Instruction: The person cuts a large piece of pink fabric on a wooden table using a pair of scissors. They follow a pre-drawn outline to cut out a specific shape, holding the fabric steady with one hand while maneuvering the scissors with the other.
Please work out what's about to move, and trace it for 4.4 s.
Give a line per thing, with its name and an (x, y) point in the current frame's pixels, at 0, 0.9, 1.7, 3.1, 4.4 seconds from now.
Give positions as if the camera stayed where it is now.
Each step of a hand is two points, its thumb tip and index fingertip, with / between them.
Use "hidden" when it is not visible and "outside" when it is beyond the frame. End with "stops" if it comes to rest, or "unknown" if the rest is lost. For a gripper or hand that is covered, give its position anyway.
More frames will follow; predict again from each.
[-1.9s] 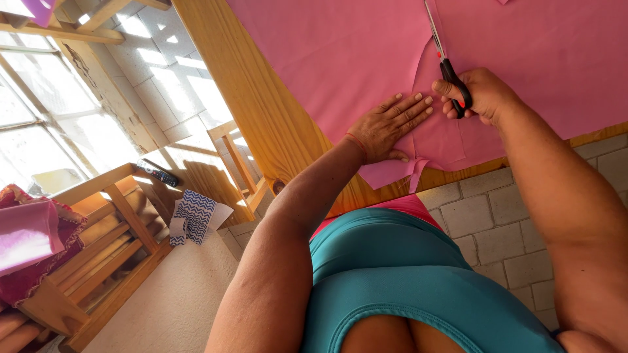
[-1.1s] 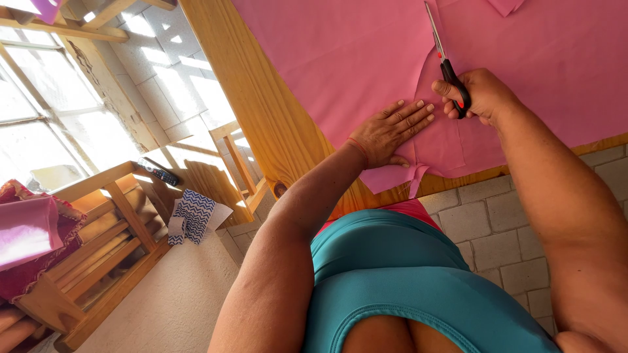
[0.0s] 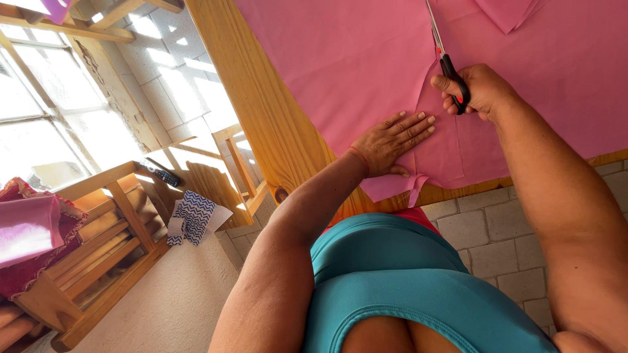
black-handled scissors: (444, 59) (441, 44) (440, 30) (434, 4) outside
right hand: (430, 77)/(441, 94) (426, 62)/(439, 86) (424, 48)/(439, 73) (419, 20)/(433, 47) outside/(430, 18)

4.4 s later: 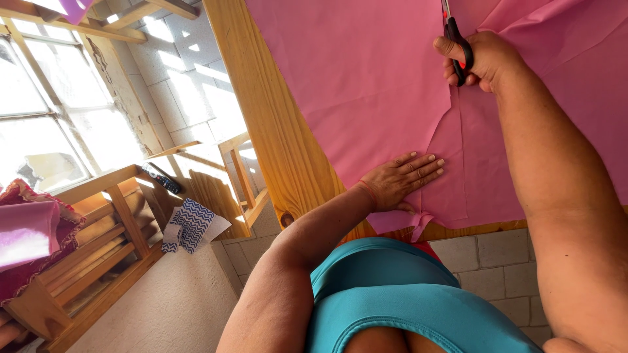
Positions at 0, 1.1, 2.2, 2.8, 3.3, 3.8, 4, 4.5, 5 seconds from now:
black-handled scissors: (450, 24) (447, 1) outside outside outside outside outside outside outside
right hand: (431, 38)/(446, 66) (428, 15)/(443, 46) outside/(440, 24) outside/(439, 14) outside/(438, 1) outside outside outside outside

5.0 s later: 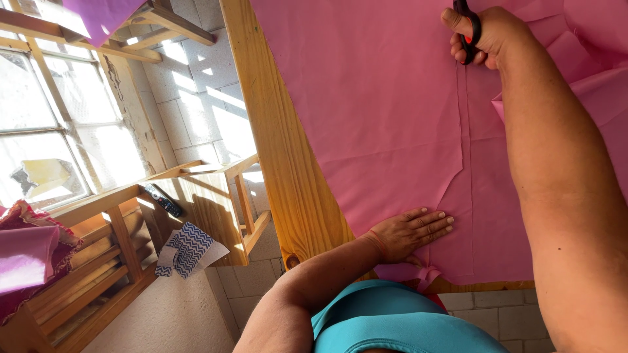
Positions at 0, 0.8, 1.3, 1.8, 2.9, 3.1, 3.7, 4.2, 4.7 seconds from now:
black-handled scissors: (461, 6) outside (476, 17) (514, 201) (369, 151) (406, 126) (445, 48) (447, 37) (449, 50)
left hand: (423, 265)/(451, 229) (423, 266)/(451, 229) (425, 267)/(454, 225) (405, 265)/(435, 218) (299, 57)/outside (323, 19)/outside outside outside outside
right hand: (438, 9)/(454, 41) outside/(452, 23) (458, 36)/(469, 61) (483, 192)/(495, 195) (351, 154)/(383, 151) (378, 135)/(408, 131) (418, 66)/(438, 94) (423, 54)/(444, 86) (427, 62)/(449, 95)

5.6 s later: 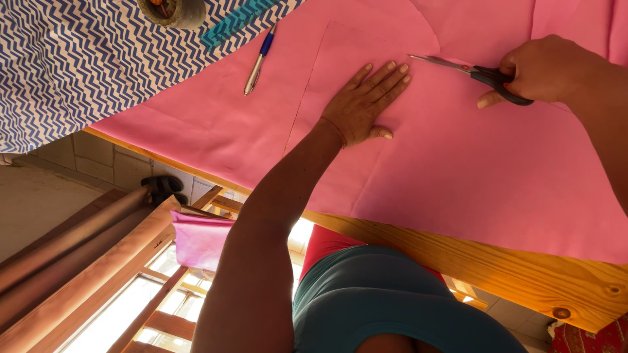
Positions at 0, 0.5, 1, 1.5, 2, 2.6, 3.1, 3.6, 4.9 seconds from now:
black-handled scissors: (474, 72) (467, 69) (462, 67) (457, 65) (452, 64) (440, 58) (437, 56) (430, 56) (417, 49)
right hand: (476, 106)/(515, 98) (471, 102)/(506, 96) (466, 103)/(506, 94) (463, 100)/(500, 91) (458, 98)/(495, 91) (446, 96)/(487, 86) (442, 90)/(476, 84) (436, 89)/(469, 83) (422, 79)/(451, 77)

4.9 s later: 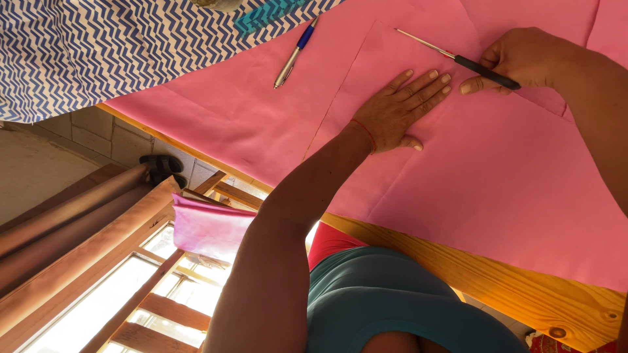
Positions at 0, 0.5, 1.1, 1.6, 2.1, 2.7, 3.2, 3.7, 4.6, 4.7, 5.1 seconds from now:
black-handled scissors: (457, 59) (451, 53) (445, 49) (445, 47) (439, 44) (439, 42) (436, 42) (432, 38) (432, 35) (453, 47) (494, 160)
right hand: (459, 91)/(489, 92) (452, 86)/(489, 86) (445, 83)/(490, 77) (446, 82)/(483, 77) (440, 77)/(474, 75) (440, 76)/(481, 68) (439, 73)/(471, 71) (436, 70)/(468, 69) (435, 73)/(480, 68) (454, 83)/(503, 77) (477, 193)/(508, 192)

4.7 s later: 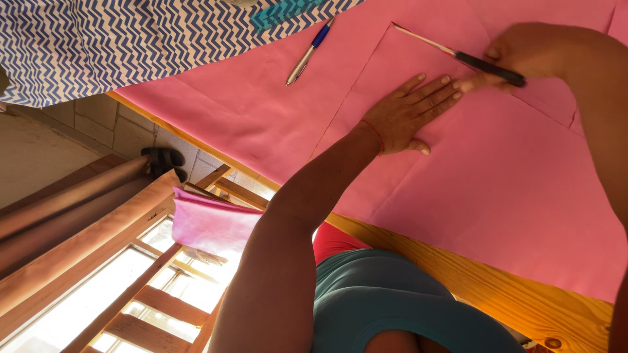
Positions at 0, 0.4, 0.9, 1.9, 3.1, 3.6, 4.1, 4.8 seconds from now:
black-handled scissors: (459, 56) (494, 168) (431, 260) (355, 227) (361, 238) (362, 240) (363, 243) (359, 248)
left hand: (430, 157)/(457, 96) (429, 149)/(458, 94) (357, 191)/(399, 181) (336, 181)/(372, 183) unknown
right hand: (459, 92)/(507, 88) (476, 200)/(506, 201) (426, 283)/(449, 270) (352, 245)/(369, 241) (349, 254)/(372, 263) (349, 253)/(373, 259) (349, 257)/(372, 264) (344, 261)/(359, 271)

